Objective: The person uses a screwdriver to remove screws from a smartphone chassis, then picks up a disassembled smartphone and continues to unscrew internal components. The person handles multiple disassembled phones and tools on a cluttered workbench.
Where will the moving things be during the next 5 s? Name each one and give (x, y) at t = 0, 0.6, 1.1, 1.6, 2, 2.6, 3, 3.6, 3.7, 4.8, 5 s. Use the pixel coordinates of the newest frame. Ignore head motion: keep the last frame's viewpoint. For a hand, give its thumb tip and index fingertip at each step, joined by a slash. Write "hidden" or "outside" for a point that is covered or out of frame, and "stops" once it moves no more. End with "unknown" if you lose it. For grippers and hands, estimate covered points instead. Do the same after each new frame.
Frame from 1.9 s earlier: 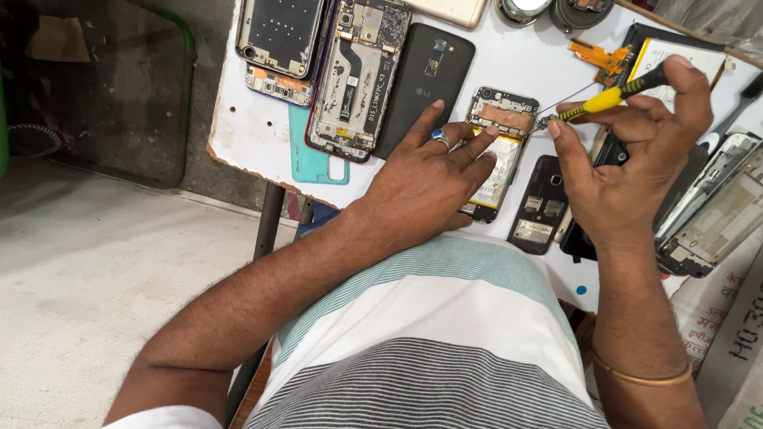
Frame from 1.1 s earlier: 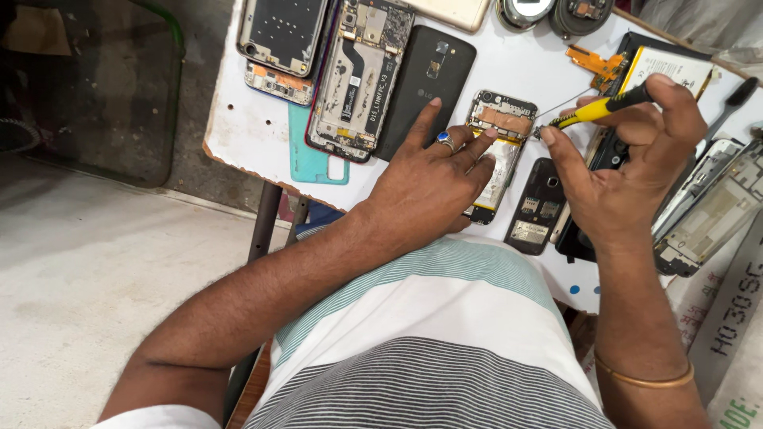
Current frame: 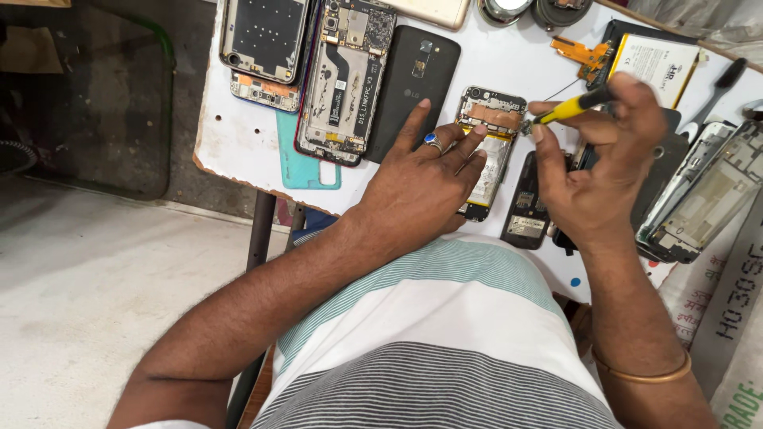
yellow and black screwdriver: (570, 108) (588, 109) (581, 112) (569, 111) (583, 113) (632, 95) (615, 97) (611, 91) (609, 92) (598, 100) (570, 116)
right hand: (542, 131)/(623, 84) (547, 135)/(649, 98) (546, 129)/(640, 98) (544, 132)/(628, 86) (543, 129)/(633, 91) (583, 127)/(701, 88) (567, 124)/(681, 77) (569, 122)/(675, 70) (567, 122)/(674, 71) (557, 125)/(658, 84) (539, 133)/(621, 101)

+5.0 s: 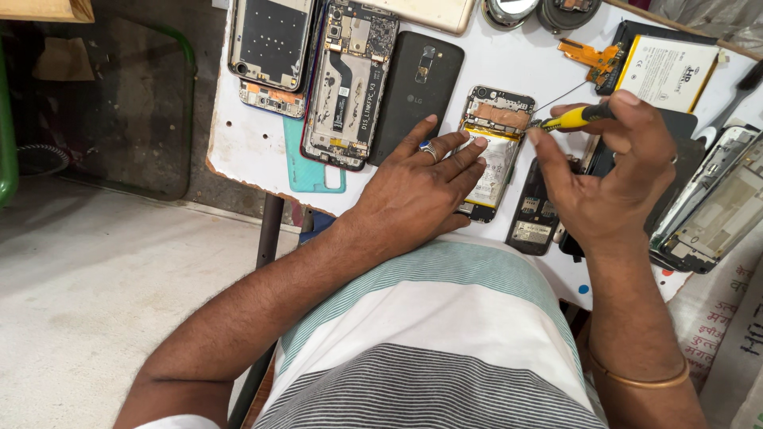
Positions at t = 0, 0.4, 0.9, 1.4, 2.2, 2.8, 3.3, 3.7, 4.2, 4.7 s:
yellow and black screwdriver: (573, 117) (575, 116) (575, 104) (565, 113) (690, 138) (664, 137) (607, 118) (604, 120) (607, 120) (642, 141)
left hand: (461, 226)/(475, 164) (461, 224)/(476, 162) (456, 224)/(473, 163) (457, 223)/(474, 162) (475, 203)/(485, 140) (497, 199)/(510, 129) (488, 201)/(507, 129) (487, 201)/(505, 129) (489, 202)/(507, 130) (515, 191)/(520, 162)
right hand: (543, 134)/(624, 101) (544, 124)/(627, 84) (540, 119)/(625, 74) (542, 135)/(601, 94) (630, 155)/(759, 141) (613, 150)/(738, 125) (570, 139)/(666, 106) (569, 137)/(663, 109) (575, 135)/(671, 103) (594, 168)/(713, 136)

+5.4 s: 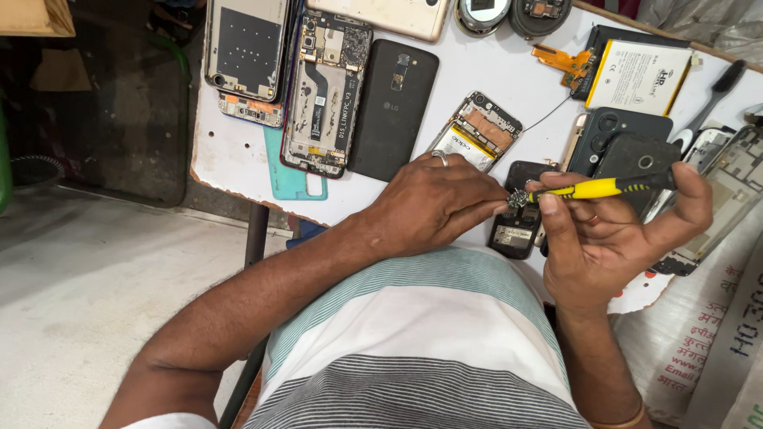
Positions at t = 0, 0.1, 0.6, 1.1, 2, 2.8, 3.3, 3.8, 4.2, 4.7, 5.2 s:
yellow and black screwdriver: (596, 188) (598, 184) (613, 91) (574, 98) (554, 107) (560, 101) (562, 103) (563, 101) (569, 100) stops
left hand: (499, 213)/(499, 198) (499, 213)/(502, 194) (470, 186)/(472, 161) (468, 188)/(469, 165) (457, 209)/(462, 171) (457, 212)/(459, 175) stops
right hand: (553, 194)/(660, 176) (556, 196)/(666, 173) (578, 118)/(691, 76) (544, 110)/(632, 74) (533, 126)/(602, 96) (530, 119)/(600, 82) (529, 119)/(606, 80) (530, 121)/(612, 77) (528, 120)/(620, 69) (533, 117)/(621, 68) (526, 118)/(618, 62)

